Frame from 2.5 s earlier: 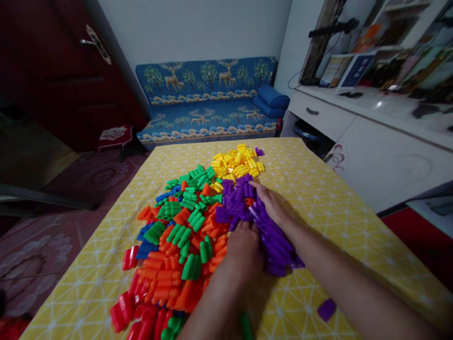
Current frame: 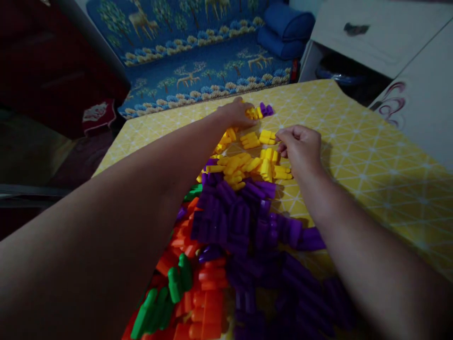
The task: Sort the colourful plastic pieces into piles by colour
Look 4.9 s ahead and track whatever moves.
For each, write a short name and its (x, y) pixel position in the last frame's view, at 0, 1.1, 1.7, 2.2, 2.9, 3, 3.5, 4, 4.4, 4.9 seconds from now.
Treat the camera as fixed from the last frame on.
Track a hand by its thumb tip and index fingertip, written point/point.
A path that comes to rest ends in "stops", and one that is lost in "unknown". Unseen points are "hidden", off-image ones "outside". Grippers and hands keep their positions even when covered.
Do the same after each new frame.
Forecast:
pile of multicoloured plastic pieces: (188, 279) (188, 279) (188, 279) (188, 279) (188, 279) (188, 279) (161, 278) (197, 243) (178, 257) (182, 248)
bunch of yellow plastic pieces: (248, 156) (244, 168) (230, 175) (243, 176) (200, 197) (184, 214) (132, 232) (174, 219) (148, 229) (141, 243)
bunch of purple plastic pieces: (258, 241) (258, 241) (258, 241) (258, 241) (258, 241) (258, 241) (258, 241) (271, 247) (222, 278) (205, 251)
left hand: (256, 127)/(255, 111) (223, 144)/(220, 136) (257, 123)/(253, 127) (271, 137)/(272, 128) (163, 209)/(185, 183) (119, 228)/(151, 192) (62, 273)/(89, 233) (80, 249)/(92, 218) (71, 236)/(98, 205) (73, 240)/(98, 210)
right hand: (280, 133)/(278, 138) (278, 133)/(278, 138) (280, 130)/(279, 138) (285, 128)/(283, 133) (189, 161)/(194, 159) (161, 177)/(174, 170) outside/(82, 275) (294, 257)/(295, 218) (127, 222)/(154, 185) (198, 133)/(209, 130)

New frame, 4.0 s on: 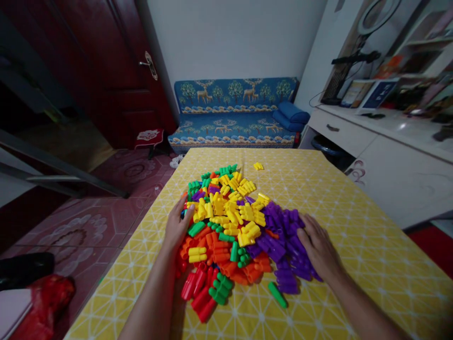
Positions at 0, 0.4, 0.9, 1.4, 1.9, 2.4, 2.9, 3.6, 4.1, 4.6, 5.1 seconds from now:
pile of multicoloured plastic pieces: (234, 231) (228, 233) (228, 233) (228, 236) (230, 234) (224, 234) (212, 235) (207, 236) (210, 238) (209, 240) (204, 234)
bunch of yellow plastic pieces: (232, 206) (223, 206) (218, 212) (220, 213) (221, 212) (216, 207) (199, 202) hidden hidden hidden hidden
bunch of purple plastic pieces: (285, 241) (264, 235) (256, 219) (262, 227) (277, 239) (250, 220) (223, 194) (215, 190) (223, 201) hidden hidden
left hand: (193, 206)/(190, 195) (192, 198)/(195, 189) (192, 200)/(194, 191) (193, 200)/(194, 191) (193, 199)/(194, 193) (198, 201)/(195, 191) (185, 197)/(186, 189) (177, 196)/(177, 187) (177, 197)/(179, 189) stops
right hand: (301, 231)/(300, 215) (243, 188)/(238, 182) (248, 164)/(250, 164) (227, 182)/(226, 177) (294, 247)/(296, 221) (244, 232)/(255, 200) (215, 214)/(231, 191) (194, 217)/(213, 191) (251, 183)/(255, 179) (232, 220)/(232, 195) (216, 280)/(225, 232)

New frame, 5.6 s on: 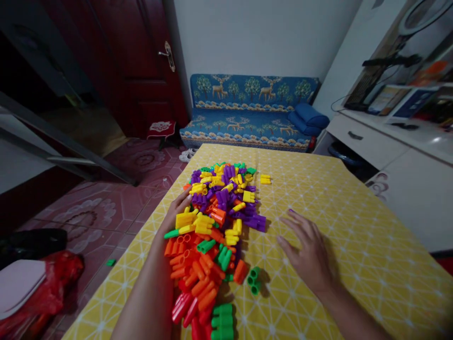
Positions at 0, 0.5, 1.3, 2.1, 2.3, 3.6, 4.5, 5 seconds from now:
pile of multicoloured plastic pieces: (212, 231) (212, 228) (212, 223) (212, 223) (212, 223) (218, 232) (221, 223) (221, 220)
single purple plastic peg: (291, 211) hidden hidden hidden (285, 190) hidden hidden hidden
left hand: (192, 196)/(192, 187) (192, 195)/(192, 188) (191, 195)/(192, 188) (191, 195)/(191, 188) (192, 195)/(192, 189) (228, 195)/(224, 178) (209, 171)/(210, 170) (220, 163)/(223, 163)
right hand: (277, 237)/(278, 218) (243, 203)/(244, 189) (249, 171)/(250, 161) (258, 179)/(256, 171) (274, 172)/(275, 168) (237, 200)/(246, 181) (244, 194)/(250, 181) (257, 191)/(252, 186)

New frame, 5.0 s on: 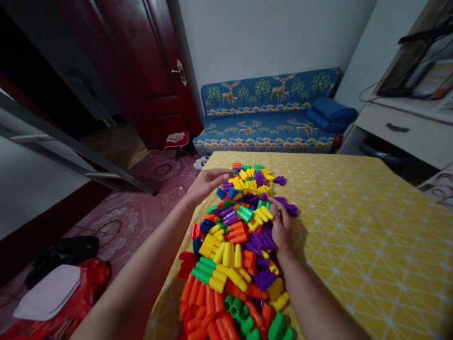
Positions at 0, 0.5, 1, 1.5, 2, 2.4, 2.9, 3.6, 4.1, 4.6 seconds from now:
pile of multicoloured plastic pieces: (234, 241) (242, 235) (233, 250) (236, 255) (255, 247) (251, 246) (255, 247) (256, 247) (258, 241) (260, 234)
left hand: (229, 176)/(233, 174) (246, 174)/(240, 179) (205, 237)/(210, 206) (217, 276)/(202, 228) (274, 265)/(269, 221) (200, 196)/(200, 190) (247, 201)/(242, 188) (229, 178)/(225, 171) (240, 168)/(235, 162) (253, 166)/(255, 167)
right hand: (274, 205)/(267, 199) (276, 204)/(268, 200) (277, 205)/(270, 200) (276, 232)/(278, 216) (301, 225)/(292, 210) (303, 225)/(291, 214) stops

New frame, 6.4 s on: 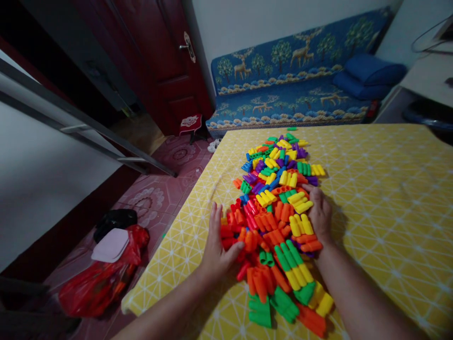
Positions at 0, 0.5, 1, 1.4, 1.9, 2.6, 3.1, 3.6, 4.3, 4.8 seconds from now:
pile of multicoloured plastic pieces: (273, 212) (275, 213) (274, 219) (270, 216) (270, 214) (271, 206) (271, 200) (273, 196) (270, 196) (267, 204)
left hand: (243, 241)/(220, 206) (250, 174)/(250, 169) (242, 176)/(244, 172) (232, 173)/(237, 170) (238, 174)/(242, 171) stops
right hand: (317, 190)/(301, 186) (316, 190)/(301, 186) (315, 191)/(300, 186) (300, 198)/(290, 181) (320, 163)/(304, 158) (311, 134)/(306, 141) (296, 124)/(290, 137) (286, 134)/(286, 132) (282, 143)/(280, 140) (281, 170)/(271, 164)

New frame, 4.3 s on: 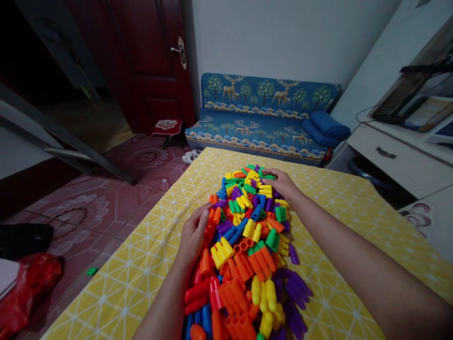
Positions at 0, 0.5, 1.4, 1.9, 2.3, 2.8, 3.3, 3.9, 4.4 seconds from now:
pile of multicoloured plastic pieces: (244, 241) (241, 259) (242, 280) (240, 279) (239, 275) (239, 263) (239, 287) (229, 282) (228, 280)
left hand: (209, 210)/(215, 207) (209, 212)/(215, 207) (205, 211)/(212, 206) (202, 210)/(210, 205) (200, 209)/(209, 205) (202, 210)/(210, 205) (202, 210)/(210, 206) (188, 206)/(202, 200) (197, 208)/(203, 202)
right hand: (263, 177)/(261, 172) (263, 221)/(252, 208) (343, 316)/(334, 273) (294, 248)/(301, 231) (289, 238)/(277, 219) (277, 188)/(271, 184) unknown

